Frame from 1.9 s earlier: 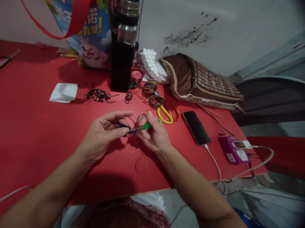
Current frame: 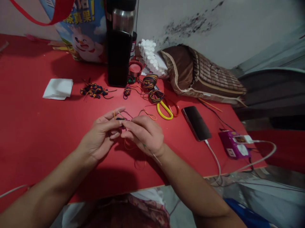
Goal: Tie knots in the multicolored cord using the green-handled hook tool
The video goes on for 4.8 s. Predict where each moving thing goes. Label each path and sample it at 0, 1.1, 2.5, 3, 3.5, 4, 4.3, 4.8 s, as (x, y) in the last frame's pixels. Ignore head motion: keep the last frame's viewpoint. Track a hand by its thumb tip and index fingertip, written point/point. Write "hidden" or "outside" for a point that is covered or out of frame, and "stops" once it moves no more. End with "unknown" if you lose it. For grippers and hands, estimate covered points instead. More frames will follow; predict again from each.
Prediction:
green-handled hook tool: (143, 142) (154, 124) (142, 118) (137, 112) (138, 116) (134, 124) (137, 120) (144, 121)
multicolored knotted cord piece: (122, 124) (123, 122) (119, 118) (118, 113) (119, 114) (121, 116) (117, 116) (113, 115)
left hand: (125, 121)/(124, 108) (126, 121)/(126, 98) (122, 113)/(117, 96) (122, 114)/(112, 90) (124, 115)/(118, 91) (126, 114)/(118, 93) (119, 112)/(112, 90) (117, 113)/(112, 87)
right hand: (121, 137)/(118, 125) (145, 110)/(137, 120) (140, 113)/(133, 109) (135, 103)/(128, 102) (132, 108)/(126, 107) (126, 120)/(118, 110) (130, 116)/(124, 106) (136, 116)/(128, 110)

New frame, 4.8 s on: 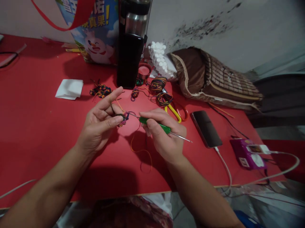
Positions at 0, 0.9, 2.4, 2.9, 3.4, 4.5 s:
green-handled hook tool: (155, 125) (154, 121) (157, 125) (159, 123) (160, 123) (144, 136)
multicolored knotted cord piece: (124, 118) (130, 122) (131, 135) (129, 131) (129, 129) (125, 123)
left hand: (129, 116)/(124, 90) (133, 121)/(129, 95) (136, 134)/(142, 105) (134, 130)/(139, 103) (133, 128)/(136, 101) (126, 119)/(126, 99)
right hand: (146, 120)/(139, 113) (150, 115)/(143, 114) (158, 106)/(146, 123) (161, 102)/(145, 122) (160, 102)/(147, 122) (126, 134)/(122, 123)

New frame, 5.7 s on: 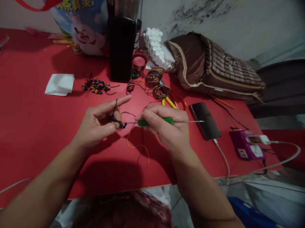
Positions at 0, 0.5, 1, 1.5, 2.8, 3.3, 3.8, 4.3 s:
green-handled hook tool: (155, 122) (144, 115) (143, 114) (145, 114) (147, 121) (146, 123) (156, 122) (162, 120)
multicolored knotted cord piece: (121, 125) (127, 118) (125, 114) (126, 115) (125, 116) (126, 117) (121, 116) (120, 121)
left hand: (122, 125)/(129, 96) (130, 121)/(127, 94) (129, 112)/(121, 90) (130, 114)/(121, 88) (130, 115)/(116, 81) (127, 115)/(120, 88) (126, 114)/(118, 85) (125, 119)/(126, 91)
right hand: (141, 111)/(136, 121) (144, 101)/(133, 109) (142, 100)/(132, 106) (139, 103)/(131, 105) (137, 113)/(130, 110) (139, 123)/(129, 113) (151, 110)/(138, 113) (157, 104)/(146, 114)

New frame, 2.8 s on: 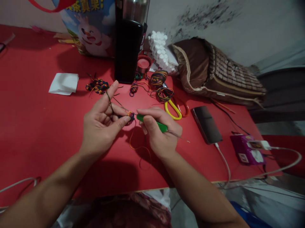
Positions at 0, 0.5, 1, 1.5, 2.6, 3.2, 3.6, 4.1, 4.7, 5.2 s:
green-handled hook tool: (152, 123) (152, 126) (162, 124) (169, 123) (148, 116) (148, 115) (142, 121) (148, 115) (159, 116) (162, 115)
multicolored knotted cord piece: (130, 117) (131, 119) (127, 118) (125, 123) (129, 115) (128, 114) (128, 116) (133, 120) (134, 125) (133, 124)
left hand: (135, 116)/(122, 83) (133, 116)/(125, 90) (132, 116)/(125, 86) (131, 121)/(132, 93) (133, 114)/(123, 88) (136, 117)/(127, 90) (136, 119)/(129, 91) (136, 123)/(134, 97) (136, 124)/(137, 101) (134, 122)/(135, 99)
right hand: (143, 115)/(135, 112) (145, 125)/(135, 115) (158, 113)/(145, 115) (164, 107)/(152, 117) (140, 111)/(133, 104) (144, 108)/(133, 107) (134, 118)/(128, 108) (147, 97)/(137, 112) (153, 99)/(145, 116) (157, 96)/(147, 115)

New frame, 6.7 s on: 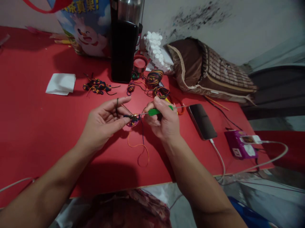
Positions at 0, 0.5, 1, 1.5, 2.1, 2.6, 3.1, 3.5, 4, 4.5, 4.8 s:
green-handled hook tool: (160, 111) (162, 112) (162, 112) (159, 118) (153, 124) (149, 131) (149, 124) (147, 131) (146, 122) (136, 123) (132, 130)
multicolored knotted cord piece: (133, 120) (132, 119) (131, 119) (129, 117) (127, 118) (125, 117) (126, 118) (125, 118) (126, 116) (121, 113) (118, 111)
left hand: (134, 119)/(132, 99) (134, 118)/(131, 98) (134, 117)/(131, 99) (131, 116)/(127, 99) (130, 117)/(124, 99) (128, 116)/(122, 100) (128, 116)/(122, 99) (129, 117)/(123, 100) (128, 115)/(123, 96) (123, 110)/(119, 92) (123, 110)/(120, 87)
right hand: (154, 94)/(146, 111) (158, 91)/(147, 112) (155, 95)/(147, 113) (151, 104)/(140, 115) (144, 112)/(134, 121) (136, 118)/(129, 122) (138, 113)/(132, 122) (133, 119)/(128, 123) (137, 114)/(128, 115) (127, 121)/(120, 110) (123, 123)/(117, 111)

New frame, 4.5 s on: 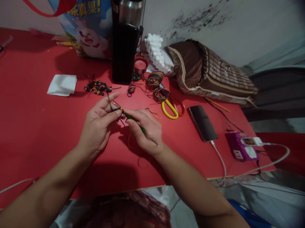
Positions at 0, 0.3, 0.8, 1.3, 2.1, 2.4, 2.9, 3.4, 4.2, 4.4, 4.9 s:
green-handled hook tool: (136, 124) (133, 131) (139, 130) (149, 124) (155, 121) (150, 130) (151, 124) (149, 124) (150, 121) (146, 119) (149, 131)
multicolored knotted cord piece: (122, 114) (118, 113) (119, 113) (120, 117) (122, 121) (120, 119) (119, 120) (121, 116) (119, 120) stops
left hand: (123, 111)/(119, 93) (123, 111)/(120, 89) (121, 111)/(123, 89) (120, 117)/(128, 94) (123, 119)/(130, 100) (118, 118)/(129, 98) (118, 118)/(128, 96) (120, 114)/(126, 92) (117, 120)/(127, 96) (118, 120)/(128, 98) (117, 121)/(135, 102)
right hand: (127, 122)/(121, 112) (124, 124)/(118, 112) (129, 124)/(121, 116) (137, 117)/(130, 121) (143, 111)/(137, 117) (137, 122)/(129, 125) (139, 114)/(133, 119) (139, 114)/(131, 116) (139, 112)/(134, 116) (140, 110)/(136, 115) (135, 126)/(127, 128)

